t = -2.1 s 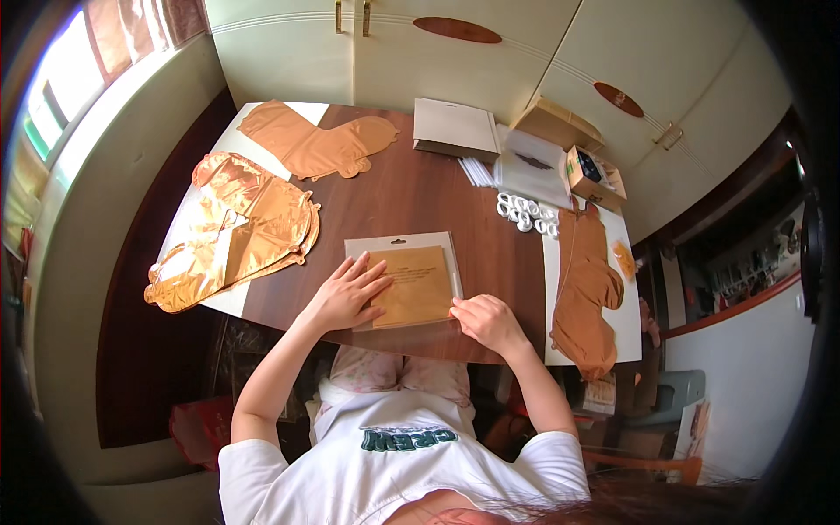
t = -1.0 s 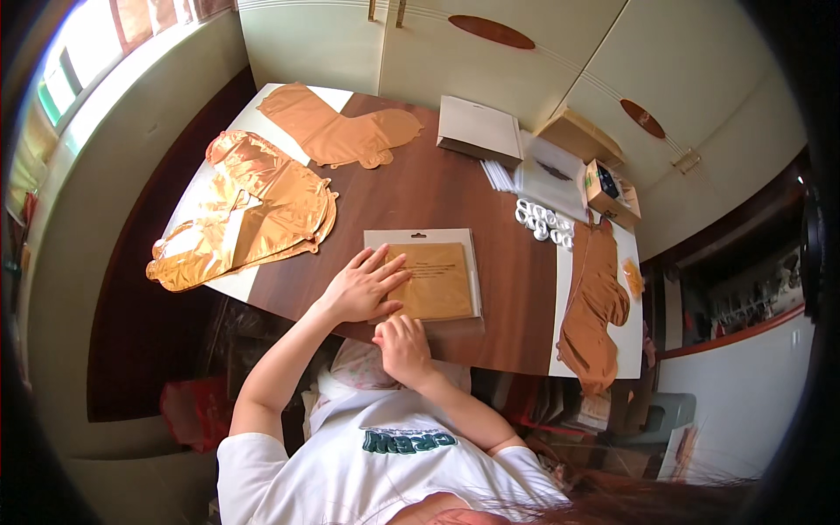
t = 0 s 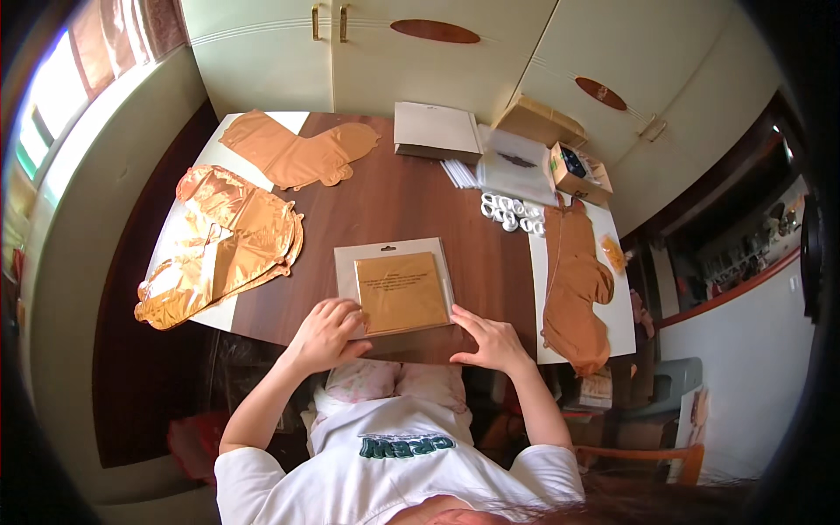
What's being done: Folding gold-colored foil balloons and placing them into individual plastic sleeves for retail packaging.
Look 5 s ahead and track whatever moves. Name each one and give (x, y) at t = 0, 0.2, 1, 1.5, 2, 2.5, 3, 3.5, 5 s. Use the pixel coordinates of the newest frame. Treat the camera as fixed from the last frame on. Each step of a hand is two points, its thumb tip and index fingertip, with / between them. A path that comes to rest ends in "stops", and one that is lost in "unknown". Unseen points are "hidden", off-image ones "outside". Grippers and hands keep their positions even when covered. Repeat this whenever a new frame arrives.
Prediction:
clear sleeve with folded gold balloons: (396, 290) (398, 294) (400, 309) (401, 308) (393, 301) (395, 311) (393, 331) (406, 326) (562, 392)
left hand: (366, 348)/(367, 311) (362, 368)/(361, 335) (350, 349)/(346, 347) (341, 338)/(340, 330) (400, 374)/(406, 342) (352, 364)/(347, 333) (314, 363)/(313, 362) (332, 359)/(327, 342) (415, 395)/(422, 387)
right hand: (452, 356)/(459, 318) (450, 361)/(459, 322) (450, 346)/(457, 344) (454, 339)/(460, 333) (428, 359)/(416, 346) (438, 362)/(426, 355) (458, 385)/(457, 380) (451, 363)/(450, 365) (564, 411)/(565, 413)

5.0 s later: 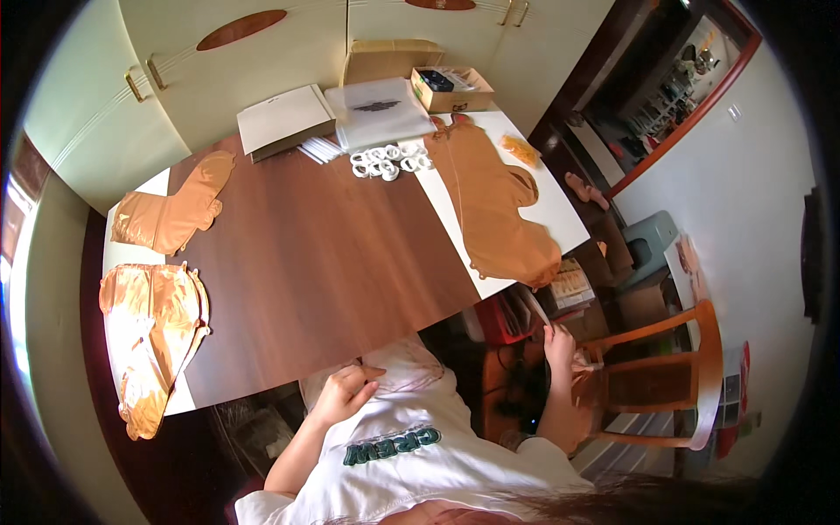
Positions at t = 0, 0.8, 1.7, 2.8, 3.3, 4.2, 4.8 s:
gold foil letter A balloon: (152, 335) (152, 335) (147, 336) (107, 359) (41, 361) (260, 333) (314, 279)
left hand: (377, 386)/(381, 375) (382, 386)/(380, 380) (272, 458)/(271, 461) (76, 398)/(78, 394) (68, 359)/(70, 371) (329, 343)/(328, 305) (309, 297)/(301, 260)
right hand: (546, 325)/(549, 326) (371, 375)/(378, 380) (201, 319)/(206, 317) (194, 299)/(176, 283) (200, 330)/(189, 313) (355, 305)/(345, 301) (346, 203)/(346, 181)

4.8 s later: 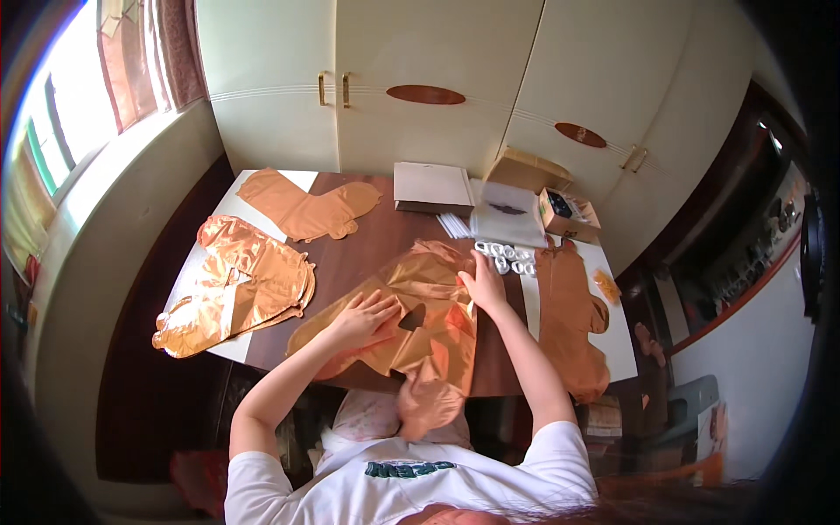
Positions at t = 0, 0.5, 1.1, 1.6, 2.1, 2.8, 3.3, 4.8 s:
gold foil shaped balloon: (570, 315) (570, 315) (570, 315) (566, 310) (566, 312) (567, 316) (657, 277) (423, 320)
left hand: (394, 335)/(401, 303) (386, 319)/(382, 287) (427, 324)/(427, 288) (541, 326)/(537, 321) (546, 325)/(536, 320) (545, 323)/(548, 313) (545, 330)/(552, 322) (395, 264)/(387, 239)
right hand: (455, 276)/(462, 259) (442, 324)/(447, 293) (555, 316)/(561, 304) (559, 318)/(558, 316) (565, 317)/(564, 316) (580, 312)/(577, 313) (678, 279)/(675, 272) (413, 339)/(415, 314)

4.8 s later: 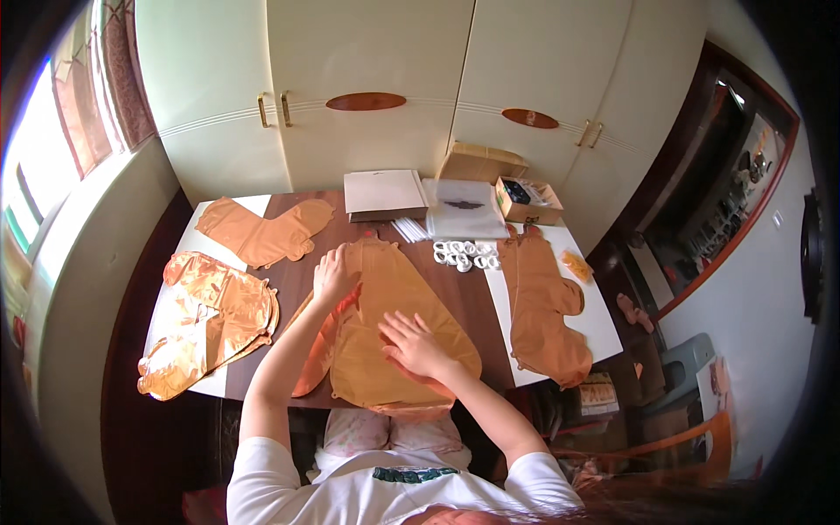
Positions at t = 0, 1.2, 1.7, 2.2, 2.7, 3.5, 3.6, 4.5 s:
left hand: (358, 276)/(346, 252) (358, 330)/(352, 295) (334, 314)/(327, 281) (253, 284)/(252, 277) (263, 271)/(264, 270) (260, 256)/(260, 256) (261, 257)/(262, 256) (266, 267)/(269, 262)
right hand: (386, 349)/(384, 324) (433, 335)/(429, 317) (418, 316)/(412, 300) (267, 271)/(266, 257) (278, 263)/(278, 260) (280, 269)/(281, 262) (281, 267)/(282, 261) (287, 255)/(285, 248)

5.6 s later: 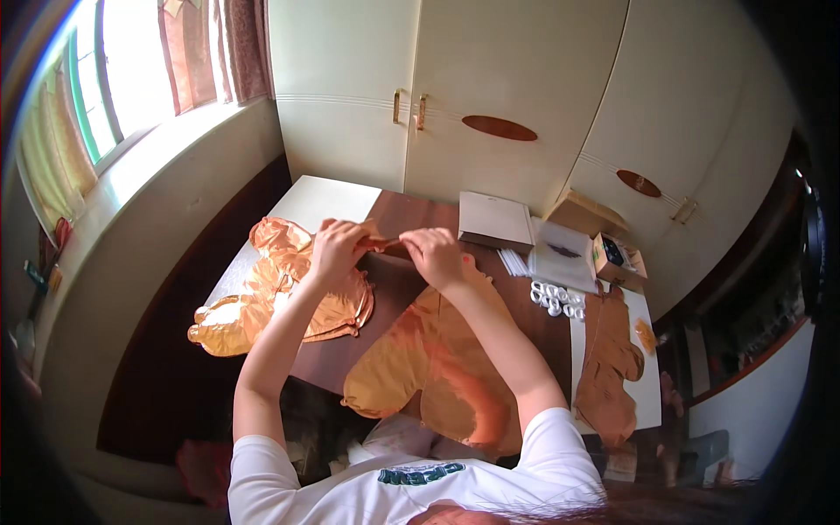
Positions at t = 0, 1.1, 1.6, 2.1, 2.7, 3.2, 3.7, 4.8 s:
gold foil bent-shaped balloon: (383, 243) (435, 292) (466, 292) (551, 348) (480, 357) (464, 343) (460, 337) (451, 346)
left hand: (364, 246)/(365, 235) (403, 275)/(404, 269) (400, 299)/(393, 290) (470, 261)/(482, 250) (440, 306)/(449, 302) (428, 295)/(437, 288) (416, 283)/(428, 275) (404, 373)/(410, 349)
right hand: (406, 241)/(406, 239) (454, 240)/(452, 233) (538, 234)/(541, 228) (550, 400)/(547, 393) (444, 424)/(448, 418) (503, 351)/(505, 340) (503, 350)/(505, 339) (469, 380)/(473, 351)

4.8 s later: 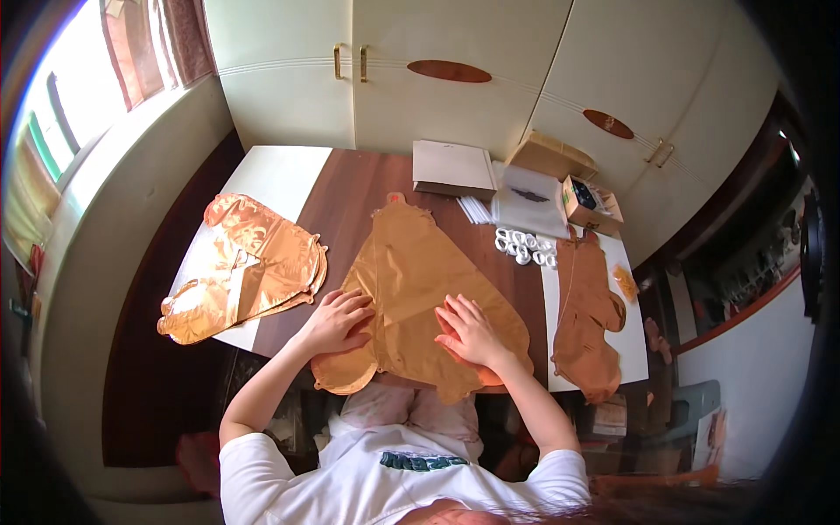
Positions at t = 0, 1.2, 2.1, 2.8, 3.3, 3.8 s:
left hand: (368, 338)/(371, 312) (369, 338)/(374, 311) (368, 347)/(371, 326) (369, 354)/(379, 333) (363, 321)/(369, 303) (378, 284)/(378, 276)
right hand: (437, 339)/(438, 309) (459, 348)/(470, 326) (455, 331)/(458, 316) (443, 312)/(446, 298) (448, 278)/(451, 268) (440, 248)/(441, 249)

